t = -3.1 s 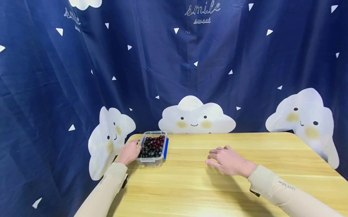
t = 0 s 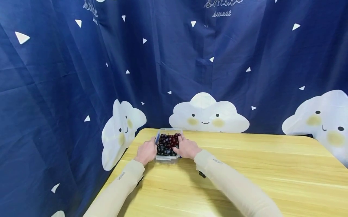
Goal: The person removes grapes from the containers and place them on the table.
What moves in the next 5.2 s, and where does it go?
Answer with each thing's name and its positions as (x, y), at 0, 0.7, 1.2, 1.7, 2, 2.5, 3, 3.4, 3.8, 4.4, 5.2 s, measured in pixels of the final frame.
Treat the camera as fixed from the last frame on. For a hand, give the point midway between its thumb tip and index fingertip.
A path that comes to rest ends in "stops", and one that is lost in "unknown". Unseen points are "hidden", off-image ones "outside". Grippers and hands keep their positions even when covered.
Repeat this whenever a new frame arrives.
clear plastic container with blue clips: (169, 146) (178, 150) (184, 154) (190, 156) (194, 158) (198, 161) stops
bunch of black grapes: (166, 151) (175, 156) (182, 160) (188, 163) (191, 164) (196, 168) (197, 169) stops
bunch of red grapes: (174, 141) (184, 145) (191, 148) (198, 150) (201, 151) (205, 154) (206, 155) (206, 155) (205, 156) (207, 150) (207, 150)
left hand: (154, 142) (163, 146) (169, 150) (175, 151) (177, 152) (181, 155) (182, 156) (182, 156) (183, 153) (184, 150) (184, 149)
right hand: (175, 143) (185, 147) (192, 151) (198, 153) (201, 155) (206, 157) (208, 158) (208, 158) (209, 159) (209, 159) (195, 162)

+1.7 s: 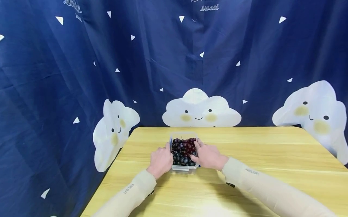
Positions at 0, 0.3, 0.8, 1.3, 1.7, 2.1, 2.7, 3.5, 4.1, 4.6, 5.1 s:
clear plastic container with blue clips: (184, 153) (187, 154) (192, 157) stops
bunch of black grapes: (182, 160) (185, 161) (189, 164) (191, 166) (190, 166) (190, 167) (191, 167) stops
bunch of red grapes: (190, 146) (194, 148) (197, 150) (198, 151) (196, 151) (194, 152) (194, 149) stops
left hand: (168, 148) (171, 150) (174, 152) (176, 153) (175, 153) (176, 150) (177, 147) stops
right hand: (192, 150) (195, 151) (199, 153) (201, 153) (201, 154) (202, 154) (202, 154) (189, 159) (183, 164) (183, 167) (181, 169)

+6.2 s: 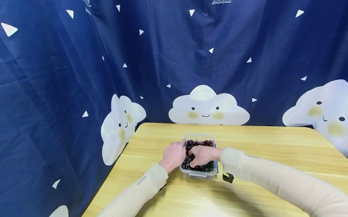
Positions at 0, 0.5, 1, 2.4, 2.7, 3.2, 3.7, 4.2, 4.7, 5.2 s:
bunch of black grapes: (198, 165) (198, 163) (200, 161) (231, 147) (234, 149) (232, 150) (230, 152) (231, 152) (232, 152) (229, 153)
right hand: (189, 161) (191, 158) (193, 153) (226, 137) (229, 139) (227, 140) (225, 142) (228, 142) (228, 146) (227, 150)

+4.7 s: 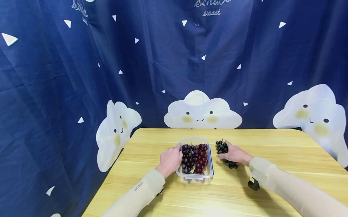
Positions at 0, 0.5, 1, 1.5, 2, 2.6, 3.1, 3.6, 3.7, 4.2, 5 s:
bunch of black grapes: (226, 154) (222, 155) (223, 156) (223, 156) (222, 155) (218, 155) (219, 156) (220, 155) (220, 156) (221, 160) (221, 160)
right hand: (221, 148) (221, 152) (223, 148) (220, 147) (218, 147) (216, 150) (218, 149) (219, 148) (218, 147) (205, 143) (192, 145)

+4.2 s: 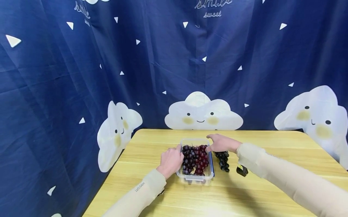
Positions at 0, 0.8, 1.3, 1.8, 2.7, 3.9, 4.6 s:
right hand: (205, 144) (193, 146) (195, 150) (193, 150) stops

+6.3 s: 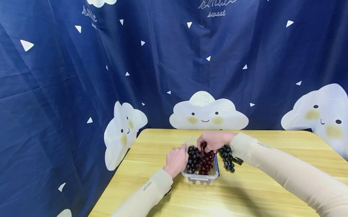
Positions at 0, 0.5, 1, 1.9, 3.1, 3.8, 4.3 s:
bunch of red grapes: (207, 159) (208, 156) (211, 149) (222, 142) (253, 153) (256, 157) (252, 155)
right hand: (203, 152) (205, 149) (207, 142) (221, 132) (249, 144) (255, 147) (250, 143)

